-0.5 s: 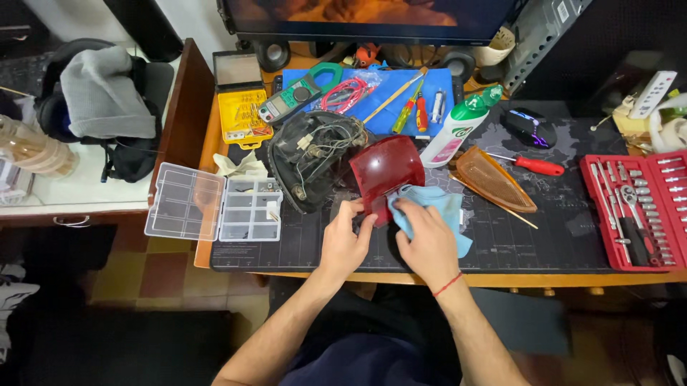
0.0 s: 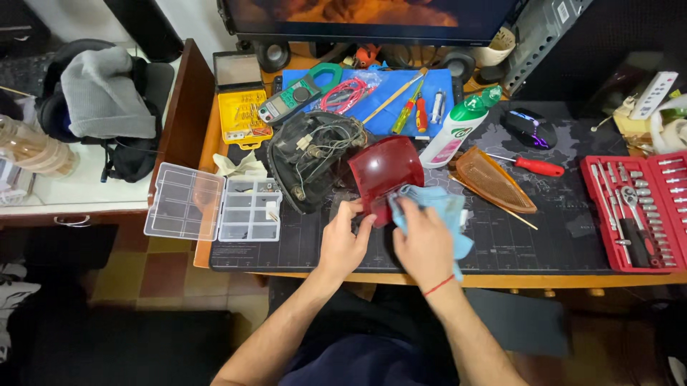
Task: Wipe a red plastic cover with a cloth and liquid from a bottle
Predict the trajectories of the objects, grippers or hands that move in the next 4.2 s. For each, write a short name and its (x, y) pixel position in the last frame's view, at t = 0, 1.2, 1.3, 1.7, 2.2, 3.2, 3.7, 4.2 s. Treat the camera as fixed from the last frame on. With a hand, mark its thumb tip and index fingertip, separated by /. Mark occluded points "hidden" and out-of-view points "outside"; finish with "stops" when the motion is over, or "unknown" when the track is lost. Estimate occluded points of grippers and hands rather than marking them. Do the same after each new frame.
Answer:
light blue cloth: (436, 213) (438, 208) (439, 207) (413, 215) (413, 216) (420, 211) (464, 213) (421, 214)
right hand: (401, 229)/(400, 199) (414, 224)/(407, 192) (416, 225)/(408, 194) (393, 238)/(378, 211) (391, 241)/(375, 216) (403, 240)/(383, 215) (474, 227)/(465, 207) (405, 226)/(396, 205)

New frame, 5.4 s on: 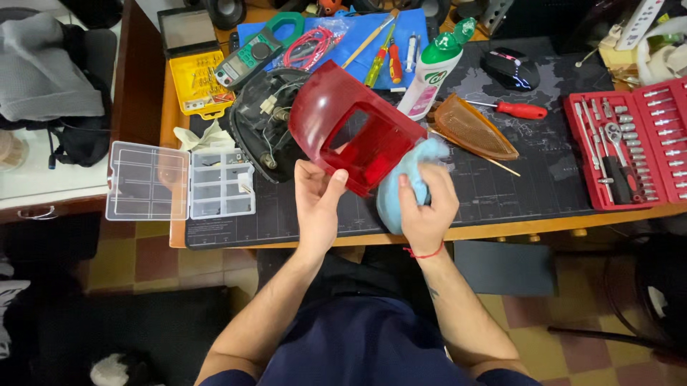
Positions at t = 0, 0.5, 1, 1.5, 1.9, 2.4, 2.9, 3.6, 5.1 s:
red plastic cover: (354, 129) (355, 133) (366, 148) (360, 161) (364, 176) (356, 165) (353, 162) (366, 171) (400, 142)
light blue cloth: (408, 180) (447, 176) (424, 163) (450, 182) (406, 143) (464, 160) (420, 167) (410, 152) (347, 176)
left hand: (345, 168)/(330, 171) (332, 164)/(322, 158) (314, 161)/(343, 153) (316, 166)/(340, 155) (341, 188)/(347, 145) (324, 174)/(332, 138) (315, 178)/(327, 143) (375, 221)/(348, 144) (410, 200)/(416, 166)
right hand: (406, 175)/(411, 171) (459, 161)/(463, 150) (401, 194)/(408, 188) (479, 164)/(483, 167) (398, 169)/(384, 155) (486, 157)/(478, 146) (433, 164)/(431, 155) (410, 179)/(394, 169) (414, 199)/(417, 175)

